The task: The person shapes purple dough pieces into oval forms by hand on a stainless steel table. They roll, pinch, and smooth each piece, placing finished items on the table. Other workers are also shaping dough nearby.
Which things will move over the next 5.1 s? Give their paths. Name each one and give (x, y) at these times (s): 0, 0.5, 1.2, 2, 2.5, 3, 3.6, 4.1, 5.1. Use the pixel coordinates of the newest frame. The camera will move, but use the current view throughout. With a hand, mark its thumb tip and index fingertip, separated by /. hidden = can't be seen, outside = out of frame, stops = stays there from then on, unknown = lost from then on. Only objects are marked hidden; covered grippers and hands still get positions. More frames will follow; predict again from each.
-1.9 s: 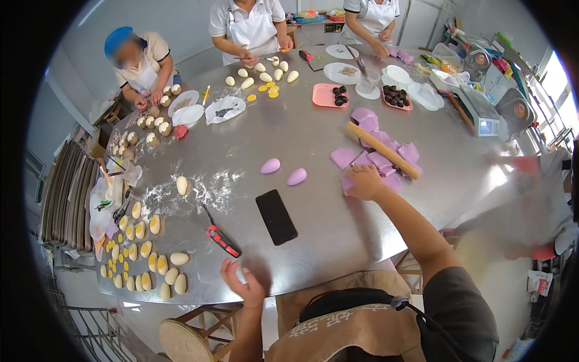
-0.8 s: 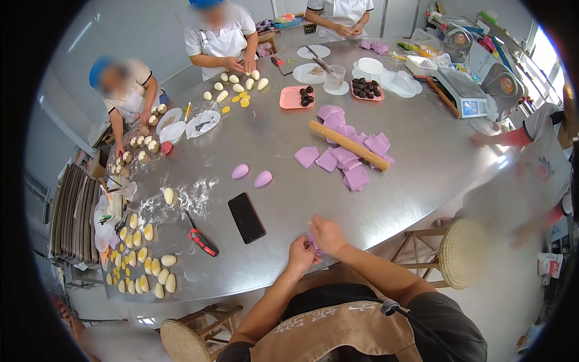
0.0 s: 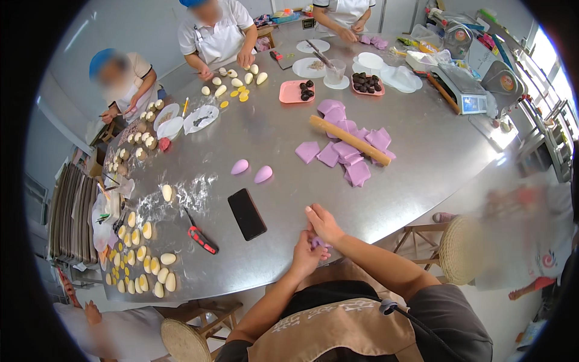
left hand: (323, 241)/(317, 236) (324, 244)/(320, 237) (325, 238)/(317, 233) (327, 240)/(323, 227) stops
right hand: (306, 213)/(309, 214) (310, 217)/(313, 218) (311, 207)/(314, 212) (310, 207)/(314, 211) (315, 212)/(316, 217) (312, 218)/(316, 218) (316, 205)/(318, 209) (316, 210)/(318, 214) (316, 204)/(319, 206)

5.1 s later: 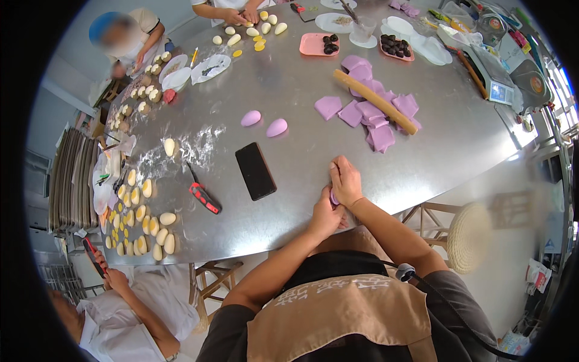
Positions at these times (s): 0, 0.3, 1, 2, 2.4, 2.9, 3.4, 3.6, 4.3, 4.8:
purple dough piece: (333, 198) hidden hidden (329, 196) (319, 193) (322, 192) (324, 192) (325, 192) hidden hidden
left hand: (341, 202)/(339, 188) (340, 207)/(337, 190) (338, 206)/(335, 188) (336, 203)/(330, 183) (313, 153)/(308, 143) (338, 171)/(331, 152) (333, 177)/(328, 162) (319, 157)/(321, 145) (337, 186)/(337, 173) (335, 190)/(332, 172)
right hand: (331, 166)/(334, 168) (331, 171)/(333, 173) (328, 176)/(331, 177) (326, 166)/(327, 166) (322, 159)/(322, 155) (360, 171)/(362, 165) (358, 168)/(360, 166) (358, 169)/(360, 166) (360, 169)/(361, 168) (347, 175)/(345, 164)

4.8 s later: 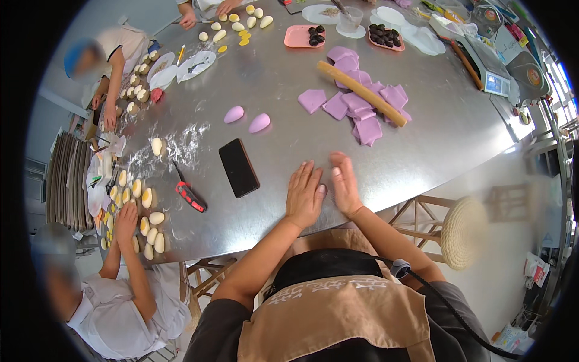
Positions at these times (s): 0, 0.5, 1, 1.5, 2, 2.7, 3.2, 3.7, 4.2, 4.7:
purple dough piece: hidden hidden (319, 193) (317, 192) (313, 191) (309, 189) (310, 192) (311, 194) (321, 188) (297, 157)
left hand: (320, 185)/(318, 167) (315, 176)/(310, 159) (313, 172)/(306, 156) (313, 176)/(302, 157) (316, 166)/(304, 145) (296, 159)/(294, 145) (319, 183)/(321, 166) (291, 156)/(300, 145) (323, 173)/(319, 159) (303, 163)/(294, 148)
right hand: (332, 170)/(330, 159) (333, 161)/(318, 151) (322, 172)/(313, 155) (322, 165)/(316, 150) (301, 163)/(302, 141) (346, 150)/(334, 140) (341, 156)/(336, 142) (346, 150)/(336, 140) (347, 163)/(339, 152) (356, 158)/(355, 151)

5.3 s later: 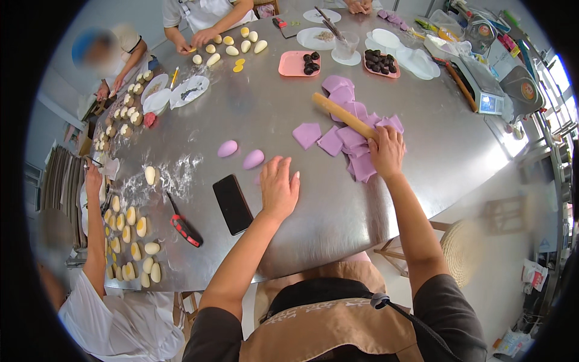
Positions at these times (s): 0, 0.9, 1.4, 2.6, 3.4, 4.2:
purple dough piece: (307, 135) (326, 121) (315, 231) (309, 239) (309, 237) (309, 229)
wooden rolling pin: (351, 119) (403, 121) (408, 127) (406, 126) (291, 101) (277, 112)
left hand: (297, 174)/(289, 157) (320, 124)/(314, 122) (318, 233)/(315, 230) (306, 242)/(303, 233) (307, 239)/(306, 228) (313, 231)/(310, 228)
right hand: (371, 142)/(378, 130) (396, 144)/(401, 134) (319, 226)/(318, 220) (403, 163)/(411, 154) (320, 124)/(320, 112) (296, 195)/(301, 196)

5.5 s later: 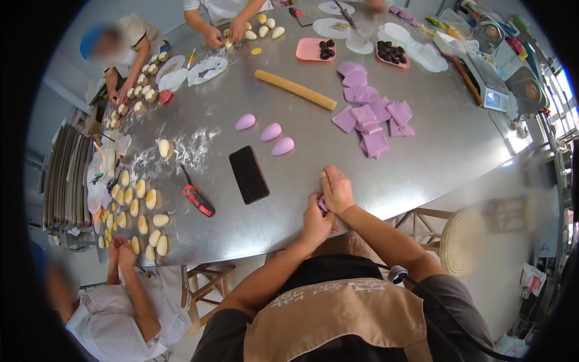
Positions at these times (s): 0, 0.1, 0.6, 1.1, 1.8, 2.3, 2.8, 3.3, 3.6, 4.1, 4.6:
purple dough piece: (323, 205) (324, 203) (329, 215) hidden hidden (327, 213) (327, 205) (330, 214) (328, 204) stops
right hand: (322, 174)/(325, 175) (325, 173)/(327, 177) (324, 181)/(325, 186) (324, 187)/(327, 188) (324, 183)/(326, 187) (324, 177)/(326, 178) (324, 172)/(326, 174) (323, 181)/(325, 184) (323, 176)/(324, 177) (322, 183)/(325, 184) (322, 172)/(325, 172)

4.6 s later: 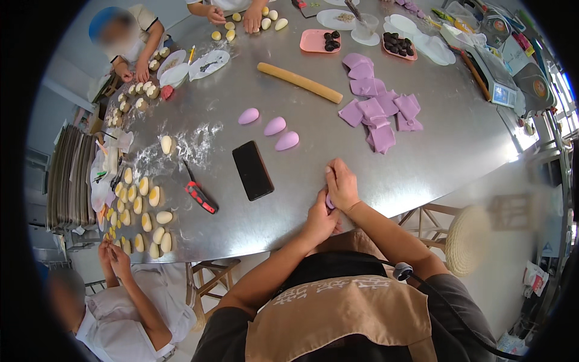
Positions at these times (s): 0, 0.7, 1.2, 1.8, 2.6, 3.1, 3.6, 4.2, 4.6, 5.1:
left hand: (337, 206)/(334, 190) (336, 208)/(334, 190) (339, 203)/(337, 188) (334, 207)/(333, 189) (345, 168)/(339, 152) (342, 196)/(336, 195) (344, 206)/(342, 184) (348, 165)/(342, 146) (349, 176)/(349, 160) (344, 168)/(341, 162)
right hand: (327, 168)/(330, 168) (325, 173)/(329, 175) (329, 164)/(330, 166) (326, 176)/(329, 177) (360, 168)/(363, 164) (358, 176)/(359, 174) (356, 175)/(358, 175) (356, 173)/(357, 173) (361, 172)/(362, 170) (359, 169)/(361, 167)

